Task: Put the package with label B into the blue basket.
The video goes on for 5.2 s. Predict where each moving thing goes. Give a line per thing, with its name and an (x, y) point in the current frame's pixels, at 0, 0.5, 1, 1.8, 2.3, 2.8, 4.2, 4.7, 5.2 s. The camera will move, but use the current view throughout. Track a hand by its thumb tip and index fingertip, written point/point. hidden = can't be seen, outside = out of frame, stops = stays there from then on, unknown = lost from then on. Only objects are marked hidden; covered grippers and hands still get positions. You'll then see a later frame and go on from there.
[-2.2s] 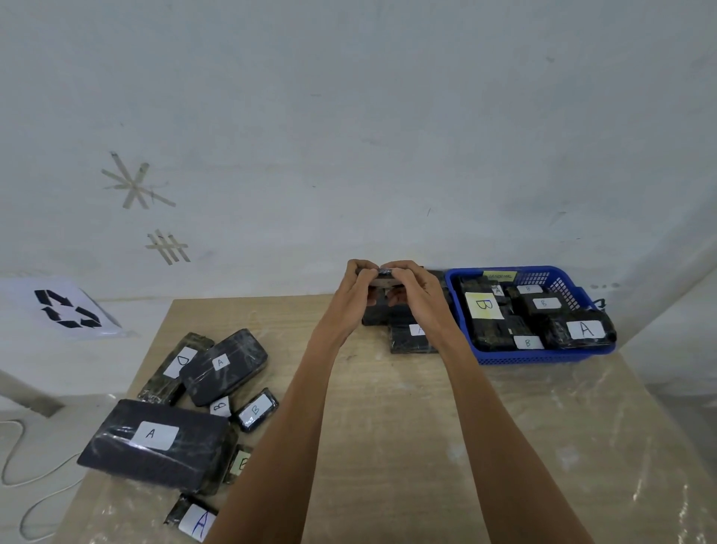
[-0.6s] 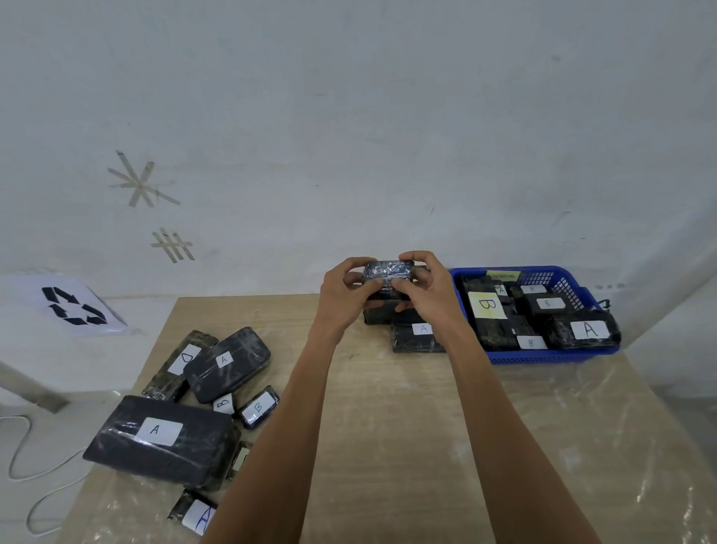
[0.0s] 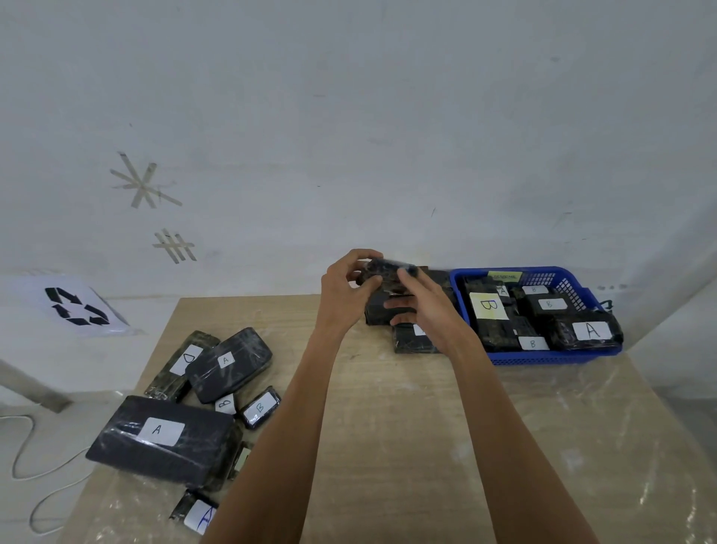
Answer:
left hand: (377, 280)/(382, 258) (383, 270)/(382, 272) (381, 278)/(379, 276) (396, 273)/(380, 262) (385, 276)/(385, 275) (381, 277)/(391, 272) (385, 271)/(378, 280) (368, 274)/(367, 281) (370, 274)/(372, 279)
right hand: (397, 271)/(388, 272) (405, 272)/(389, 269) (396, 277)/(385, 274) (394, 282)/(384, 267) (383, 289)/(387, 275) (388, 290)/(390, 274) (392, 295)/(397, 281) (393, 282)/(388, 268) (403, 277)/(392, 270)

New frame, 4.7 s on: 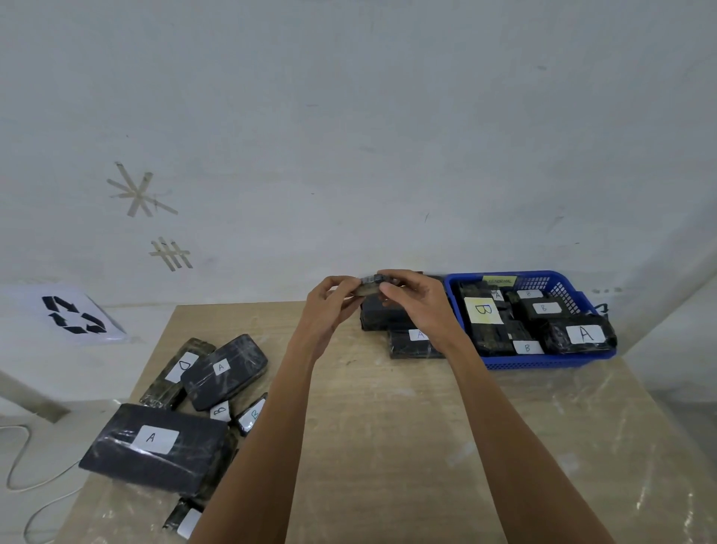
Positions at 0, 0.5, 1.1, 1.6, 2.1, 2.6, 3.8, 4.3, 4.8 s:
small black package with white B label: (375, 284) (375, 283) (379, 282) (387, 287) (417, 303) (456, 317) (458, 292) (457, 293) (462, 286)
left hand: (359, 280)/(360, 287) (361, 280)/(364, 284) (365, 277)/(364, 282) (380, 290)/(372, 283) (404, 299)/(400, 284) (444, 313)/(442, 298) (456, 312)/(450, 311) (458, 312)/(453, 308) (448, 314)/(445, 310)
right hand: (384, 287)/(379, 274) (393, 282)/(383, 275) (397, 282)/(386, 272) (406, 285)/(396, 274) (436, 302)/(438, 280) (474, 317)/(474, 298) (477, 284)/(480, 278) (477, 285)/(479, 278) (481, 280)/(482, 276)

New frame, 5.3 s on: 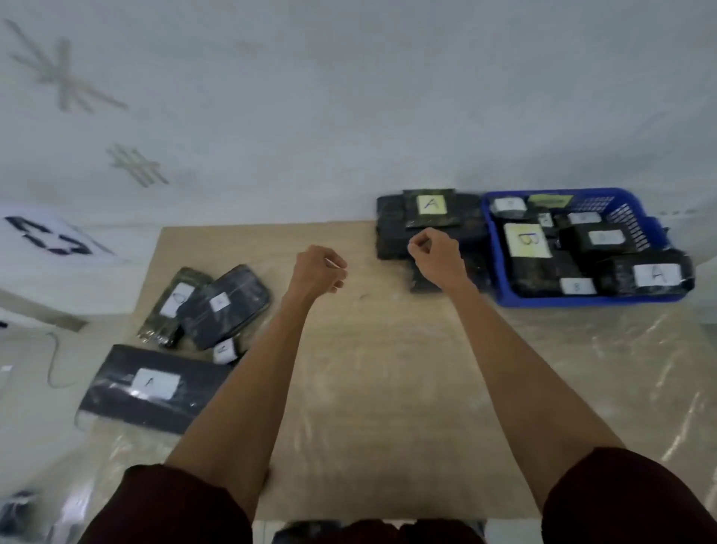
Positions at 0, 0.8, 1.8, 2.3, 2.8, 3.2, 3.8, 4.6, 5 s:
small black package with white B label: (265, 354) (268, 358) (339, 274) (416, 239) (445, 236) (412, 225) (394, 206) (393, 208) (391, 214)
left hand: (338, 276)/(340, 272) (234, 355)/(239, 348) (325, 262)/(331, 252) (403, 247)/(404, 222) (430, 237)/(436, 215) (399, 229)/(406, 203) (379, 197)/(388, 208) (379, 208)/(387, 209) (385, 213)/(391, 204)
right hand: (413, 244)/(412, 248) (275, 367)/(278, 335) (345, 267)/(342, 256) (426, 244)/(421, 223) (452, 241)/(452, 216) (436, 209)/(429, 208) (411, 203)/(403, 202) (408, 205)/(402, 200) (415, 203)/(400, 208)

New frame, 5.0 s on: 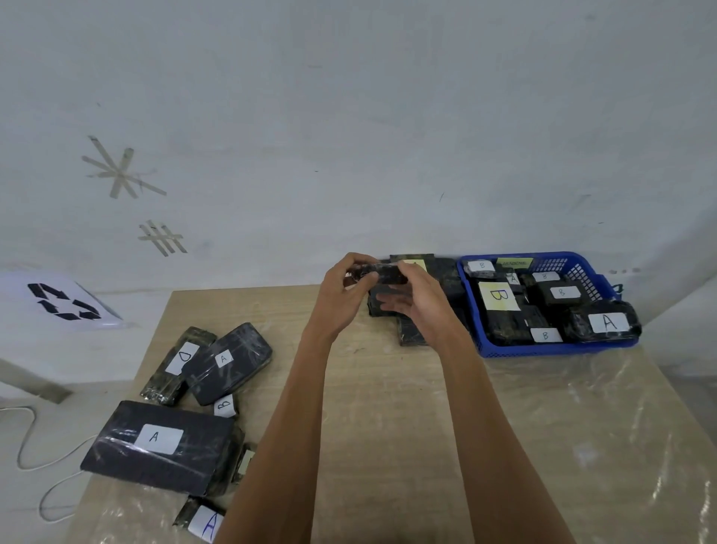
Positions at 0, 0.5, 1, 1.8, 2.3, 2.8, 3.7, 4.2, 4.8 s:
left hand: (373, 273)/(378, 266) (365, 279)/(363, 259) (363, 283)/(363, 263) (366, 279)/(365, 261) (365, 259)/(373, 263) (362, 259)/(374, 263) (375, 254)/(374, 254) (369, 266)/(377, 258) (373, 264)/(377, 257)
right hand: (398, 265)/(386, 269) (397, 284)/(395, 264) (386, 281)/(386, 260) (388, 267)/(383, 267) (390, 255)/(383, 262) (389, 254)/(383, 262) (383, 285)/(381, 268) (378, 286)/(384, 270) (374, 286)/(382, 269)

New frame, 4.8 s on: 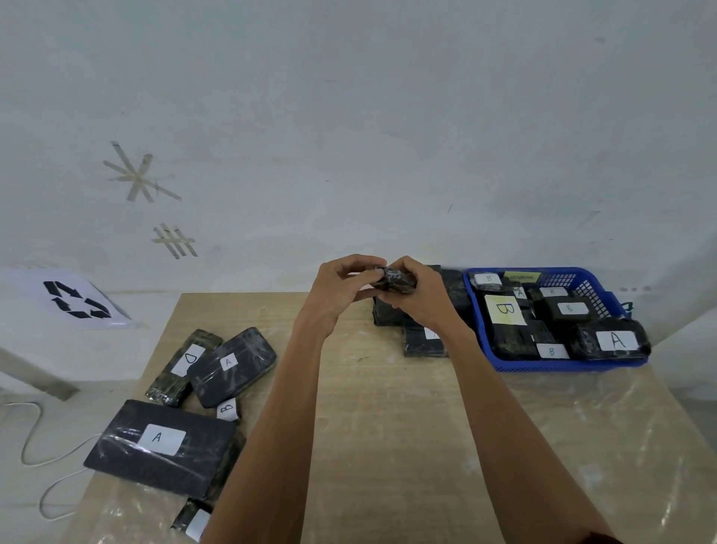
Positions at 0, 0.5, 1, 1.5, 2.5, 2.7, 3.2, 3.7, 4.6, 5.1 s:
small black package with white B label: (395, 279) (392, 272) (387, 269) (386, 274) (384, 284) (403, 289) (528, 267) (567, 280) (547, 290) (546, 289)
left hand: (380, 274)/(383, 267) (372, 255)/(374, 262) (363, 265)/(381, 269) (362, 269)/(382, 276) (372, 287)/(372, 265) (392, 290)/(390, 271) (523, 269)/(512, 250) (470, 283)/(466, 275) (466, 288)/(460, 274) (465, 290)/(460, 276)
right hand: (379, 295)/(388, 278) (387, 282)/(389, 268) (405, 262)/(389, 252) (398, 269)/(388, 257) (398, 284)/(403, 263) (414, 293)/(415, 276) (539, 271)/(541, 259) (576, 279)/(580, 272) (558, 287)/(561, 280) (555, 284)/(559, 278)

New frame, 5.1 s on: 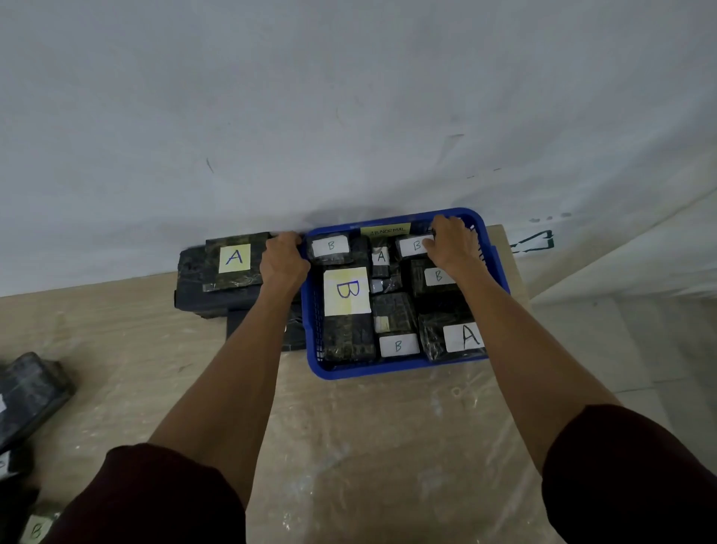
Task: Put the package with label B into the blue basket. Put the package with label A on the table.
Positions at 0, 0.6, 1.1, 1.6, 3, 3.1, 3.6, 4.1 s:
large flat black package with white A label: outside outside outside outside (35, 417) (37, 413) (47, 395) (29, 394)
left hand: (300, 266)/(298, 243) (194, 325)/(201, 316) outside outside outside outside outside outside
right hand: (426, 238)/(436, 226) (281, 291)/(289, 295) (25, 479)/(44, 465) outside/(11, 490) (35, 443)/(122, 372) (30, 438)/(133, 356) (58, 401)/(150, 331) (49, 383)/(120, 334)

